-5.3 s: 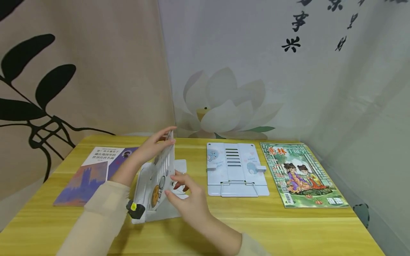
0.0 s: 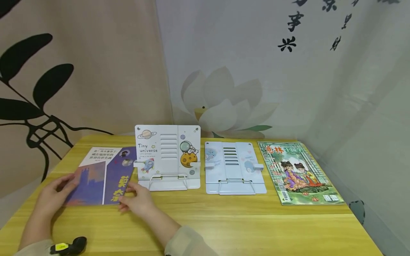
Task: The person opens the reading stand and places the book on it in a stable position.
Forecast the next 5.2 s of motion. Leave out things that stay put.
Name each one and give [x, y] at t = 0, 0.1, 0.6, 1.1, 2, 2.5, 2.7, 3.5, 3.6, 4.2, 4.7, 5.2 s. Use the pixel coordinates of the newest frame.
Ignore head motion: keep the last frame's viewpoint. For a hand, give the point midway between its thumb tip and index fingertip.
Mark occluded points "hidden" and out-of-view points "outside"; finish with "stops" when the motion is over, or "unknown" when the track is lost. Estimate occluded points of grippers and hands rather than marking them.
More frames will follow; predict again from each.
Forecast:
purple and white book: [98, 176] [98, 177] [95, 181] [92, 179] [87, 172] [101, 161] [113, 156] [153, 132] [155, 129] [166, 125] [170, 130] [169, 142]
left hand: [70, 177] [70, 177] [70, 180] [62, 182] [52, 180] [66, 168] [80, 162] [123, 139] [126, 135] [138, 126] [142, 125] [140, 134]
right hand: [118, 190] [118, 191] [118, 197] [117, 199] [118, 191] [132, 177] [145, 169] [180, 143] [182, 139] [189, 133] [191, 136] [190, 141]

